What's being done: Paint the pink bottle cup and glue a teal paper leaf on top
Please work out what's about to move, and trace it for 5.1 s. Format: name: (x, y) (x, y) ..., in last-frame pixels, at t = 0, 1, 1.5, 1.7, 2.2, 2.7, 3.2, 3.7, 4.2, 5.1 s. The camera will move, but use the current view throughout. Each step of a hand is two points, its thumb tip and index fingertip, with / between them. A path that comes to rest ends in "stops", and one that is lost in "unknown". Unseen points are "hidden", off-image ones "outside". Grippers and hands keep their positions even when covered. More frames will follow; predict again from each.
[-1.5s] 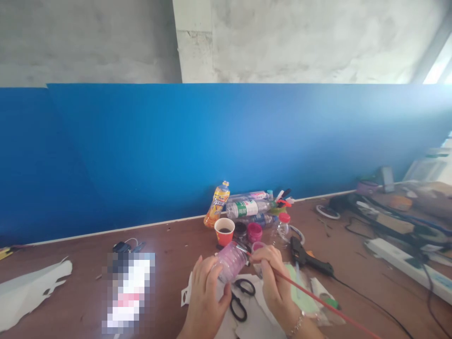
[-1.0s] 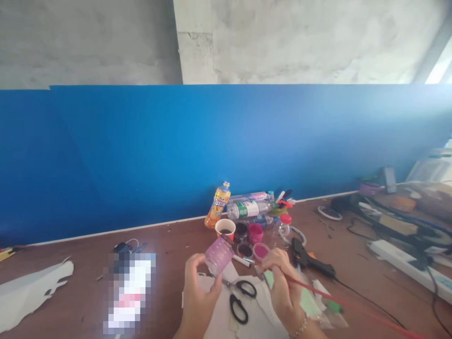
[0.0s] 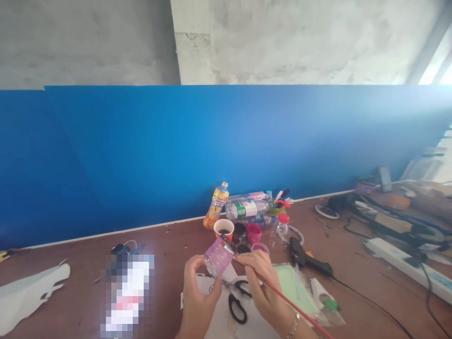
pink painted bottle cup with eyes: (219, 256) (206, 249) (206, 248) (207, 248) (209, 251) (211, 255) (212, 257) (212, 257) (211, 257) (208, 258)
long red paintbrush: (281, 295) (279, 287) (282, 285) (282, 285) (270, 289) (288, 283) stops
left hand: (215, 275)/(204, 260) (200, 259)/(197, 257) (201, 260)/(205, 257) (202, 262)/(207, 258) (203, 263)/(211, 260) (205, 265)/(216, 264) (206, 267)/(217, 265) (205, 266)/(218, 264) stops
right hand: (250, 268)/(238, 263) (258, 268)/(248, 263) (258, 268)/(246, 265) (254, 267)/(244, 263) (252, 275)/(243, 269) (256, 267)/(252, 267) (255, 269)/(250, 269) (255, 268)/(250, 268) stops

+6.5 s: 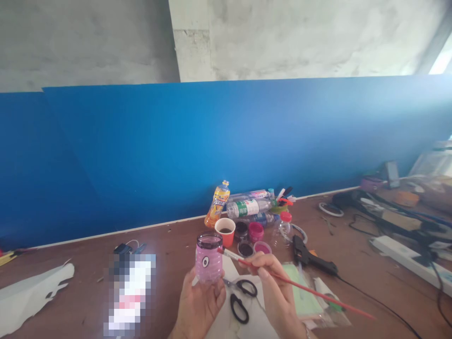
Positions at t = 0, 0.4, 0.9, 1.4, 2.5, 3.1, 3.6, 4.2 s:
pink painted bottle cup with eyes: (209, 258) (208, 258) (204, 259) (205, 254) (211, 249) stops
long red paintbrush: (295, 283) (296, 283) (298, 286) (295, 276) (272, 255) (266, 255) stops
left hand: (202, 266)/(217, 267) (202, 266)/(216, 267) (200, 268)/(214, 267) (200, 265)/(211, 264) stops
right hand: (261, 268)/(253, 269) (262, 267)/(254, 269) (261, 267)/(252, 265) (264, 259)/(257, 260) (259, 246)/(259, 253) (251, 252)/(253, 259) (250, 251)/(253, 259) (249, 253)/(249, 261)

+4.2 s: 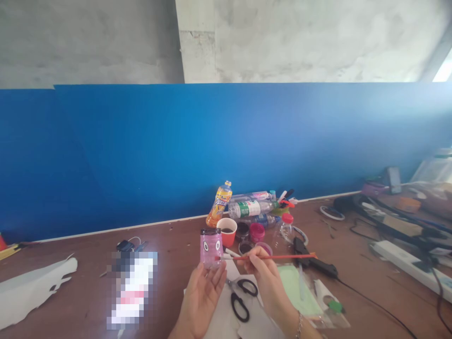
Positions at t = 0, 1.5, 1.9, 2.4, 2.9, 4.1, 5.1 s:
long red paintbrush: (267, 257) (270, 261) (279, 290) (254, 296) (255, 296) (249, 299) (250, 300)
right hand: (250, 253)/(250, 261) (251, 254)/(250, 261) (250, 270)/(241, 260) (242, 284)/(229, 271) (243, 286)/(230, 274) (240, 287)/(226, 279) (242, 287)/(228, 279)

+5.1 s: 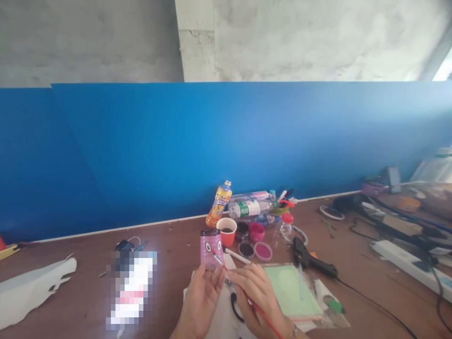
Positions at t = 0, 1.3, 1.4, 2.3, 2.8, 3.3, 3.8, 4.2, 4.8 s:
long red paintbrush: (249, 299) (257, 297) (258, 299) (272, 294) (294, 289) (263, 295) stops
right hand: (241, 287)/(228, 278) (245, 284)/(234, 276) (247, 286)/(235, 280) (250, 276)/(241, 271) (260, 264)/(250, 261) (249, 283)/(236, 271) stops

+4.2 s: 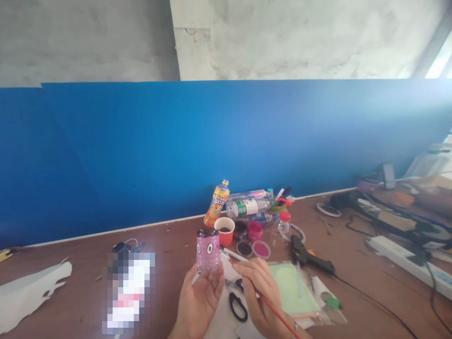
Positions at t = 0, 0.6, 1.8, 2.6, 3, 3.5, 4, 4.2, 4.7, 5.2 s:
long red paintbrush: (259, 294) (258, 295) (256, 297) (254, 299) (253, 297) (240, 302) (245, 302) (245, 299) (280, 296) (274, 273)
left hand: (204, 265)/(214, 262) (203, 265)/(214, 261) (203, 265)/(212, 263) (202, 264)/(212, 262) (202, 264)/(212, 261) (200, 264)/(208, 262) (202, 265)/(209, 263) (203, 264)/(208, 264) (205, 264)/(205, 263) (205, 263)/(203, 262)
right hand: (246, 281)/(235, 272) (246, 283)/(234, 273) (245, 286)/(231, 276) (246, 287)/(232, 279) (244, 286)/(230, 274) (238, 292)/(222, 281) (240, 289)/(224, 281) (242, 289)/(225, 280) (248, 278)/(237, 280) (248, 260)/(237, 265)

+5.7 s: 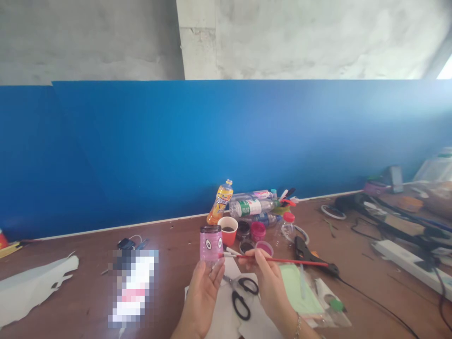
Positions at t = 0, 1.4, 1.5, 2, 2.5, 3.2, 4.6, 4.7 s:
long red paintbrush: (272, 260) (265, 252) (264, 253) (306, 272) (253, 296) (258, 293) (266, 289) (265, 290)
left hand: (207, 260)/(211, 257) (207, 261)/(221, 260) (207, 262)/(222, 261) (206, 254)/(204, 254) (212, 260)/(198, 254) (213, 258)/(199, 252) (217, 263)/(204, 251) (218, 264)/(205, 252)
right hand: (256, 251)/(246, 256) (258, 244)/(250, 250) (257, 244)/(249, 251) (262, 249)/(254, 249) (235, 278)/(225, 277) (241, 279)/(233, 277) (248, 274)/(239, 272) (247, 271)/(237, 269)

